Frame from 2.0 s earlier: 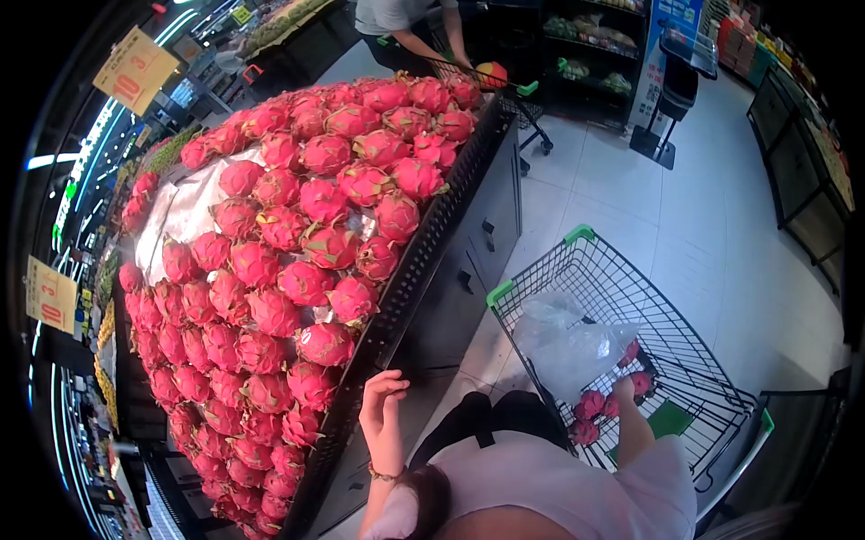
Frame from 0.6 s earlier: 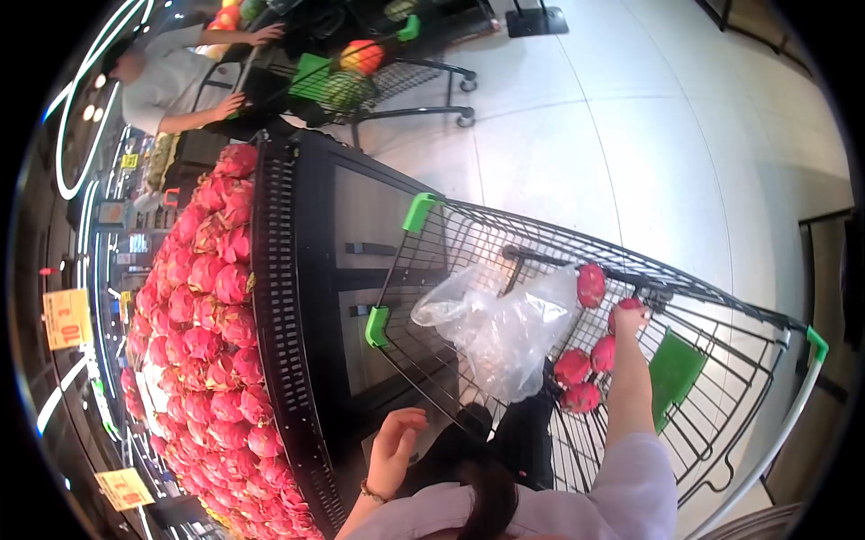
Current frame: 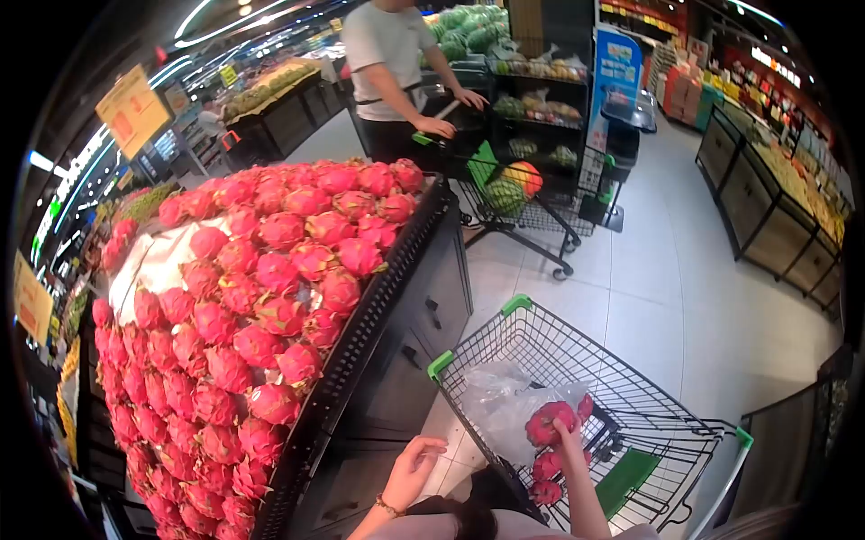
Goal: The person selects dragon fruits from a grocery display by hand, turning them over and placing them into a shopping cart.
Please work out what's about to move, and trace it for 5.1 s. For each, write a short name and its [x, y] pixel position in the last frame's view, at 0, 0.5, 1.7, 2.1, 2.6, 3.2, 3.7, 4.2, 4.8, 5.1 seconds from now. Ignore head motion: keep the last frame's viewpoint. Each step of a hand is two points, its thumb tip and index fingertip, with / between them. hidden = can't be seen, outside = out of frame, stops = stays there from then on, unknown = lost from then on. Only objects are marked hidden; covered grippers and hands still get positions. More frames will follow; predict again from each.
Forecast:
pink dragon fruit: [550, 423] [270, 494] [225, 527] [200, 355] [154, 270] [164, 284] stops
left hand: [436, 455]/[444, 445] outside/[253, 491] outside/[166, 532] [167, 469]/[128, 445] [171, 478]/[154, 469] [181, 486]/[167, 478] [196, 503]/[184, 488] [245, 530]/[236, 512] [437, 468]/[439, 453] [536, 449]/[538, 425]
right hand: [556, 421]/[570, 411] outside/[234, 484] [189, 505]/[197, 512] [169, 346]/[173, 354] [135, 288]/[142, 252] [143, 291]/[145, 260] [356, 369]/[361, 363] [480, 492]/[489, 483] [589, 441]/[591, 440] [588, 412]/[598, 405]

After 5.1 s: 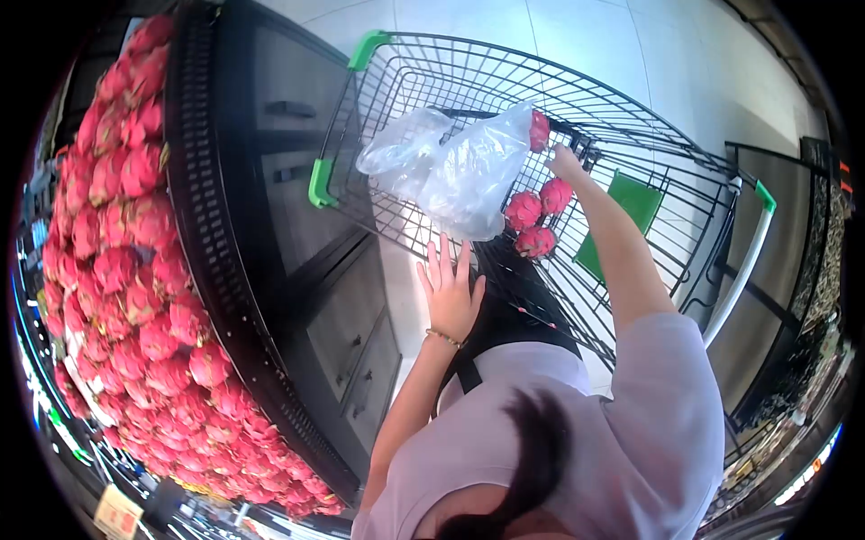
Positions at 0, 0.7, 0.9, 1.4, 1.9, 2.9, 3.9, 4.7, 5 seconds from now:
dragon fruit with brownish scales: [538, 131] [535, 111] [533, 106] [560, 112] [535, 180] [288, 526] [64, 373] [65, 342] [66, 356]
left hand: [476, 277]/[464, 243] [455, 193]/[453, 172] [459, 190]/[458, 173] [465, 194]/[464, 177] [446, 246]/[434, 222] outside [239, 525]/[236, 519] [288, 534]/[286, 531] [280, 530]/[278, 526]
right hand: [543, 162]/[555, 148] [522, 101]/[547, 93] [522, 98]/[544, 87] [560, 93]/[571, 87] [622, 237]/[512, 148] outside [77, 397]/[51, 362] [75, 346]/[56, 340] [70, 355]/[58, 350]

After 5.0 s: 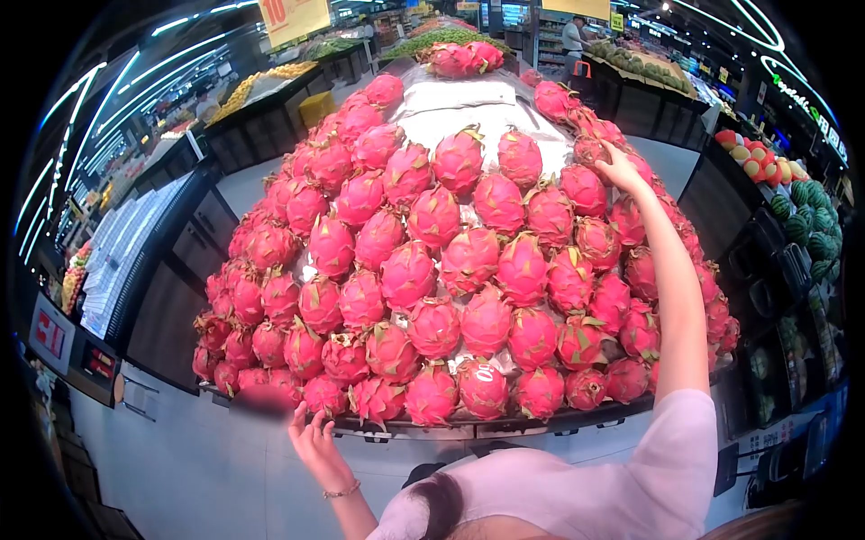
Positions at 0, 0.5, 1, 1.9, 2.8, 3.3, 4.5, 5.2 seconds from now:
left hand: [306, 426]/[299, 408] [277, 435]/[275, 418] [262, 462]/[265, 451] outside outside outside outside outside
right hand: [596, 163]/[601, 140] [670, 308]/[670, 293] outside outside outside outside outside outside

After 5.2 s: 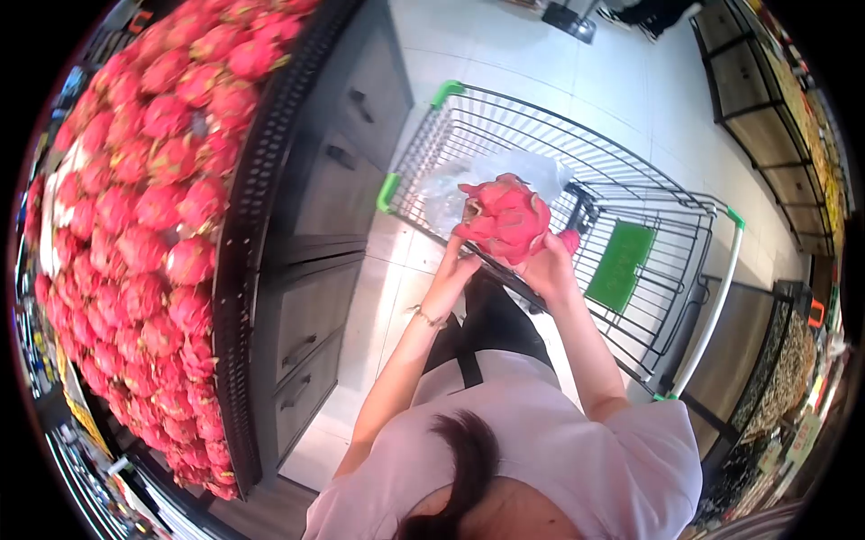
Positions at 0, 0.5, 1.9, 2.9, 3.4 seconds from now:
dragon fruit with pink scales: [506, 219] [268, 405] hidden [55, 189] [32, 265]
left hand: [480, 259]/[466, 224] [282, 451]/[229, 410] [159, 431]/[156, 424] [169, 412]/[163, 410] [191, 445]/[183, 439]
right hand: [547, 235]/[517, 207] [301, 415]/[289, 363] unknown

